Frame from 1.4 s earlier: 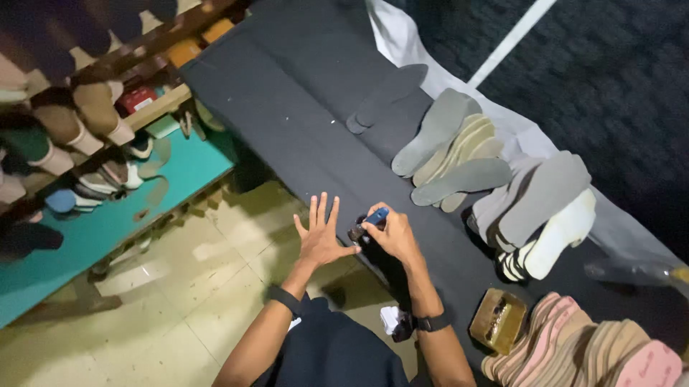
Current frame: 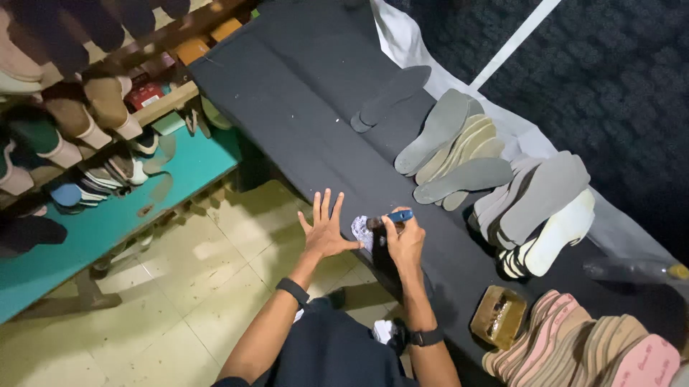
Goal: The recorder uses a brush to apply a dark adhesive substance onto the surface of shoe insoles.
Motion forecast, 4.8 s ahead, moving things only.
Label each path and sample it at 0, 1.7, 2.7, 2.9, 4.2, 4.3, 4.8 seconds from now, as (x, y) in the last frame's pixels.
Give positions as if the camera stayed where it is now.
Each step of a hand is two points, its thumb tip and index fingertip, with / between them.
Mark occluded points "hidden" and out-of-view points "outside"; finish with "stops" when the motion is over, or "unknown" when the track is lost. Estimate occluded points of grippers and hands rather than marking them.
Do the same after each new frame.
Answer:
blue-handled glue brush: (392, 219) hidden hidden hidden hidden hidden (515, 322)
black insole: (377, 252) (372, 232) (297, 85) (299, 50) outside outside outside
left hand: (363, 249)/(340, 192) (352, 260)/(352, 222) (250, 62)/(248, 46) (255, 28)/(253, 13) outside outside (274, 82)/(270, 85)
right hand: (383, 218)/(393, 214) (426, 270)/(429, 273) (269, 80)/(290, 70) (264, 37)/(285, 21) outside outside (321, 105)/(328, 109)

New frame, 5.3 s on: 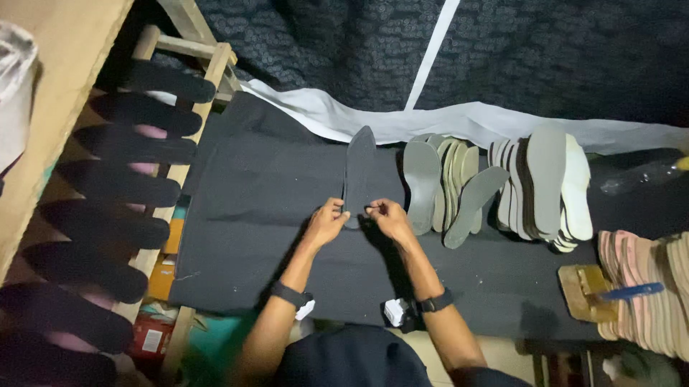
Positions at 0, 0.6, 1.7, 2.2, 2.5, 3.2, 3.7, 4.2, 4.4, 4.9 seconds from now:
blue-handled glue brush: (627, 292) (627, 292) (627, 292) (627, 292) (635, 260) (634, 267) (652, 273) (662, 271) (687, 296) (597, 309)
black insole: (358, 174) (362, 174) (458, 297) (461, 301) (470, 302) (472, 305) (469, 299) (468, 298) (475, 303) (476, 306)
left hand: (349, 211)/(343, 202) (360, 210)/(345, 194) (443, 327)/(441, 292) (460, 320)/(454, 289) (475, 320)/(468, 293) (478, 321)/(469, 293) (477, 317)/(466, 290) (479, 316)/(465, 289) (481, 321)/(464, 289) (476, 325)/(460, 296)
right hand: (369, 210)/(373, 206) (365, 210)/(368, 202) (515, 314)/(518, 297) (631, 288)/(649, 282) (635, 265)/(644, 265) (642, 270)/(646, 275) (661, 274)/(661, 268) (666, 272)/(665, 267) (684, 290)/(685, 286) (593, 307)/(597, 303)

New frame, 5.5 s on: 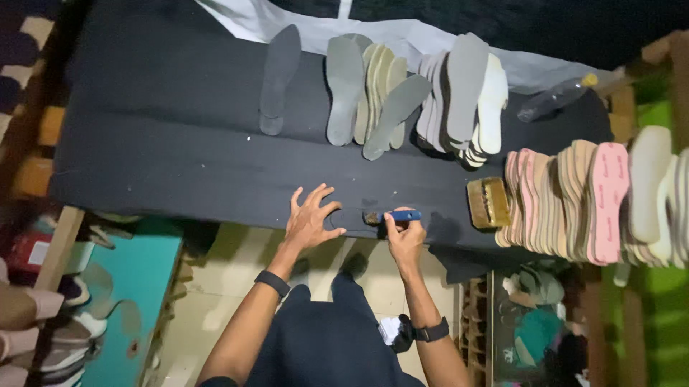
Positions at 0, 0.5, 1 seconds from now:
blue-handled glue brush: (394, 216) (413, 217) (437, 220)
right hand: (388, 214)/(395, 214) (406, 216)/(409, 215) (430, 217)/(435, 217)

